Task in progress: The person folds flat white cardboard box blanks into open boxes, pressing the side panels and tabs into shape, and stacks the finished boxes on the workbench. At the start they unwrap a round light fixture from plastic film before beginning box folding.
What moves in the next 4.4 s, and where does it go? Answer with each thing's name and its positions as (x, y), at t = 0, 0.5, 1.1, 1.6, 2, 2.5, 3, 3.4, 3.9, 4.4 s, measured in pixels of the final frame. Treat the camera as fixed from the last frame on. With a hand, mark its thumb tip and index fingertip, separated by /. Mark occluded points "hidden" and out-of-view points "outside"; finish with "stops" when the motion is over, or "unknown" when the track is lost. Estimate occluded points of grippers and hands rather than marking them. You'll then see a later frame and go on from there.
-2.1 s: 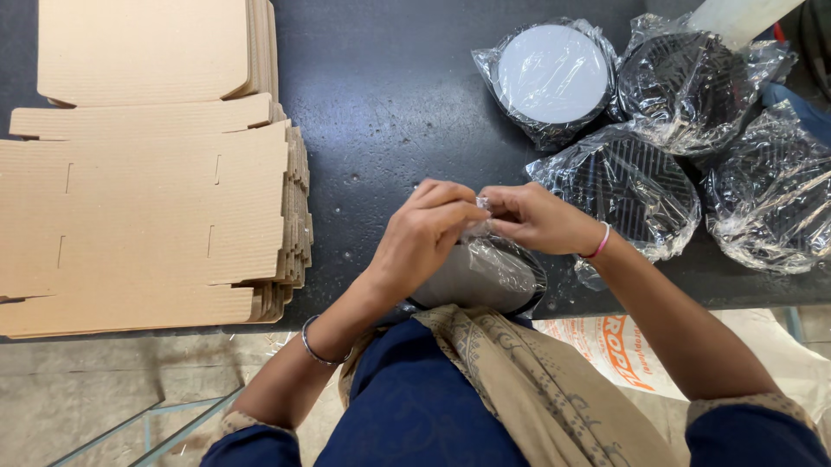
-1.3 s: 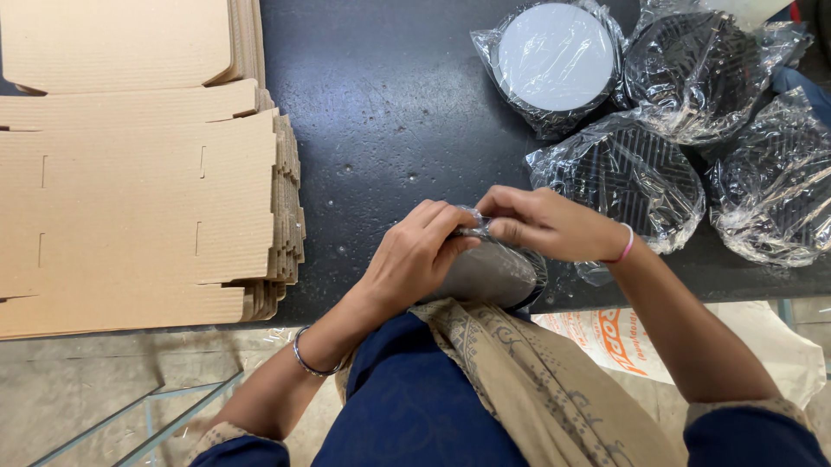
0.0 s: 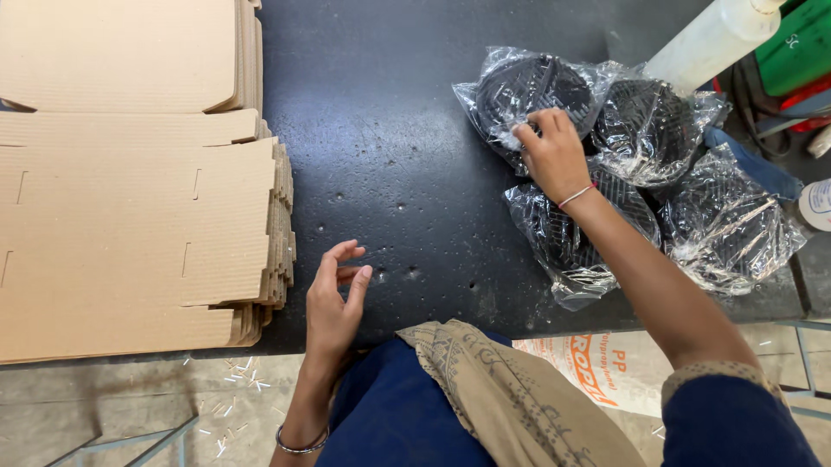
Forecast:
white and brown folding cardboard box: (104, 208) (104, 208) (104, 208) (90, 213) (75, 234) (97, 237) (61, 225) (76, 214) (93, 215) (98, 206)
left hand: (366, 268)/(353, 243) (384, 268)/(377, 242) outside outside outside outside outside (53, 298)/(58, 249) (135, 323)/(90, 265) (50, 273)/(94, 246)
right hand: (525, 147)/(518, 131) (483, 190)/(485, 169) (290, 309)/(304, 244) (236, 313)/(282, 246) (236, 293)/(274, 237) (275, 293)/(281, 252) (236, 298)/(257, 254) (144, 289)/(158, 229) (68, 310)/(144, 250) (141, 266)/(178, 236)

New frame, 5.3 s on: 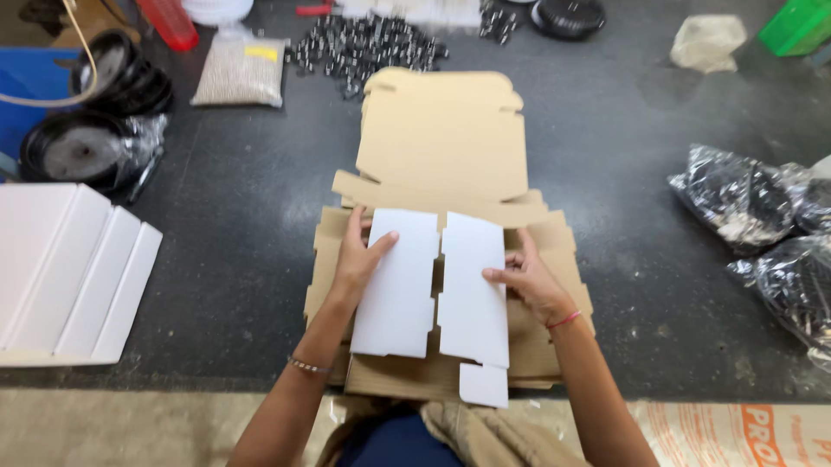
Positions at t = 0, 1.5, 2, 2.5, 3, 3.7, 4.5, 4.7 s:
white and brown folding cardboard box: (436, 275) (440, 265) (434, 271) (442, 268) (441, 259) (445, 257) (450, 257) (454, 261)
left hand: (393, 237)/(360, 206) (380, 183)/(393, 202) (344, 180)/(363, 217) (253, 298)/(271, 297) (427, 378)/(419, 339) (405, 358)/(402, 320) (366, 165)/(387, 183) (357, 181)/(390, 195)
right hand: (486, 272)/(521, 231) (526, 179)/(509, 215) (566, 176)/(527, 190) (629, 320)/(594, 316) (483, 397)/(489, 356) (478, 360)/(455, 333) (480, 337)/(471, 332) (476, 337)/(469, 332)

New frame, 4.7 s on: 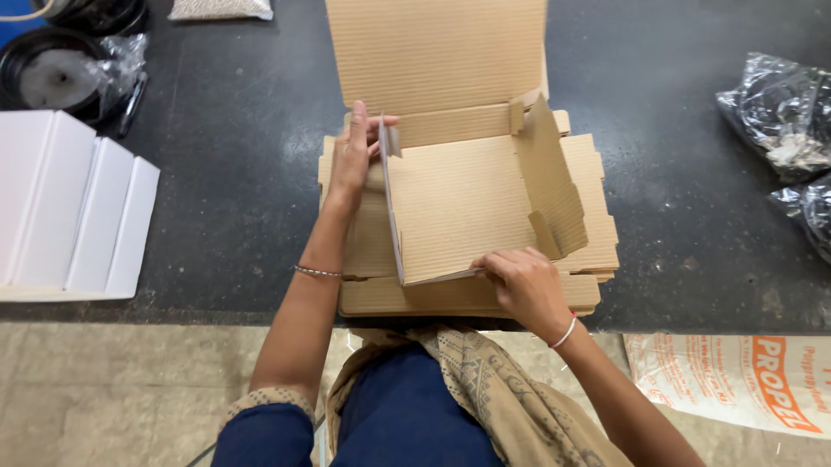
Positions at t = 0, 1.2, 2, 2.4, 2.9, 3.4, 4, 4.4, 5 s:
white and brown folding cardboard box: (465, 195) (460, 197) (459, 197) (467, 203) (480, 201) (481, 194) (516, 176) (517, 176) (451, 189)
left hand: (356, 107)/(394, 123) (364, 112)/(392, 131) (373, 145)/(377, 132) (388, 160)/(374, 141) (412, 169)/(386, 144) (406, 169)/(373, 146) (477, 244)/(467, 220) (466, 244)/(455, 228) (464, 289)/(458, 254)
right hand: (486, 272)/(479, 267) (482, 286)/(461, 272) (469, 284)/(425, 249) (455, 287)/(408, 260) (460, 292)/(463, 284) (423, 257)/(428, 225) (487, 256)/(496, 246) (466, 252)/(490, 254) (568, 211)/(546, 190)

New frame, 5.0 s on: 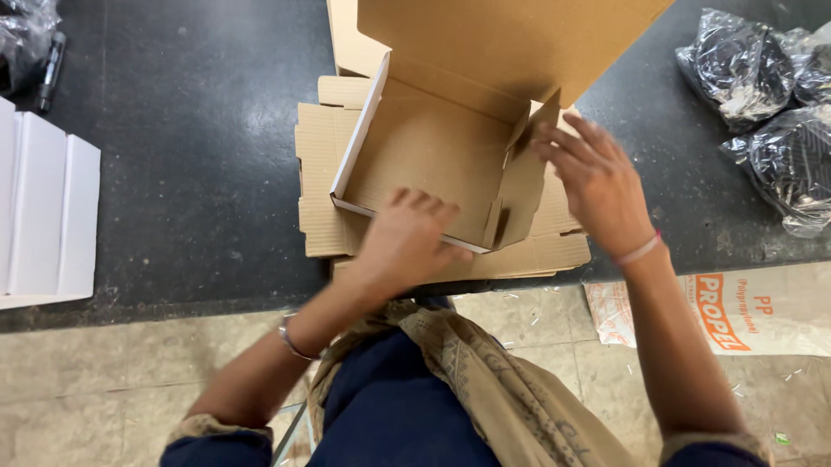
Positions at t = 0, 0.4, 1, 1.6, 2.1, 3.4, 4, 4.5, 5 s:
white and brown folding cardboard box: (435, 153) (446, 146) (446, 146) (441, 138) (442, 138) (438, 138) (444, 141) (448, 143) (466, 145)
left hand: (457, 252)/(448, 218) (403, 193)/(411, 177) (459, 229)/(442, 231) (437, 201)/(441, 162) (467, 216)/(454, 190) (458, 210)/(449, 183) (462, 215)/(455, 189) (469, 222)/(459, 215) (484, 207)/(463, 209)
right hand: (558, 166)/(537, 146) (553, 228)/(544, 194) (544, 201)/(526, 203) (522, 152)/(498, 139) (507, 202)/(500, 172) (517, 219)/(503, 179) (518, 222)/(500, 200) (501, 216)/(502, 205) (494, 213)/(506, 196)

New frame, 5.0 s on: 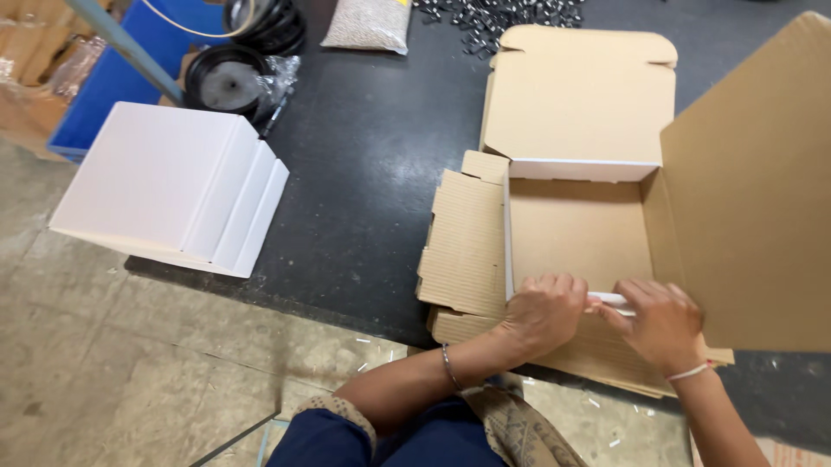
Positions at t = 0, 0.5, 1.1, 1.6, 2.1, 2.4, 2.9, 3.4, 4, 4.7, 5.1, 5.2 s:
round black light fixture in plastic film: outside outside outside outside outside (629, 220) (572, 241) (572, 241) (572, 241) hidden hidden hidden
white and brown folding cardboard box: (582, 233) (553, 234) (536, 239) (537, 245) (567, 233) (575, 243) (579, 238) (575, 234) (582, 234) (563, 236) (607, 197) (621, 181)
left hand: (591, 302)/(567, 297) (529, 351)/(587, 321) (589, 317)/(623, 308) (584, 326)/(604, 313) (607, 313)/(613, 295) (509, 291)/(512, 279) (493, 155)/(463, 111) (536, 68)/(522, 63) (512, 217)/(522, 189) (509, 313)/(515, 250) (557, 200)/(512, 127) (574, 156)/(534, 120)
right hand: (600, 309)/(617, 296) (642, 286)/(657, 254) outside outside outside (620, 261)/(626, 239) (677, 210)/(679, 205) (724, 109)/(753, 89) (719, 241)/(696, 220) (645, 334)/(650, 262) (759, 217)/(770, 143) (778, 168)/(808, 112)

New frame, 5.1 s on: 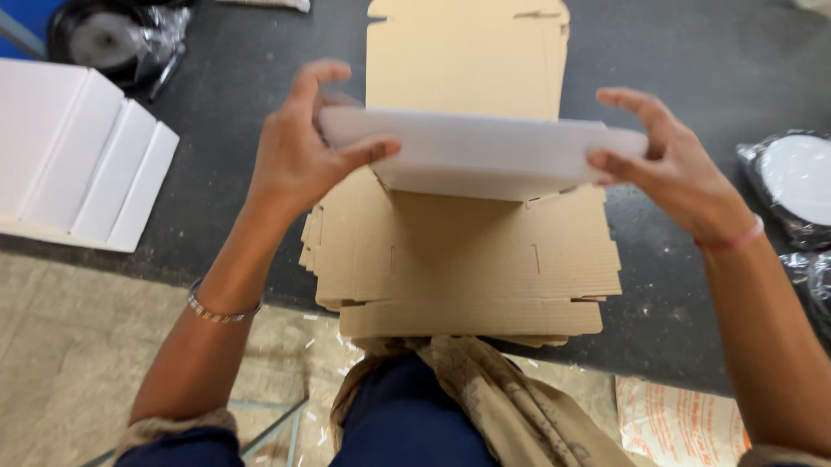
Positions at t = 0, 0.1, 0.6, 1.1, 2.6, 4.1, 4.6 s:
white and brown folding cardboard box: (467, 153) (474, 135) (481, 120) (481, 117) (478, 123) (484, 117) (485, 164)
left hand: (395, 153)/(345, 75) (403, 105)/(360, 66) (376, 15)/(374, 19) (387, 18)/(389, 9) (396, 137)/(373, 67) (385, 167)/(377, 170) (441, 248)/(403, 208)
right hand: (593, 167)/(611, 96) (602, 118)/(633, 62) (638, 47)/(635, 39) (625, 62)/(626, 34) (562, 166)/(580, 114) (552, 141)/(588, 54) (588, 207)/(576, 143)

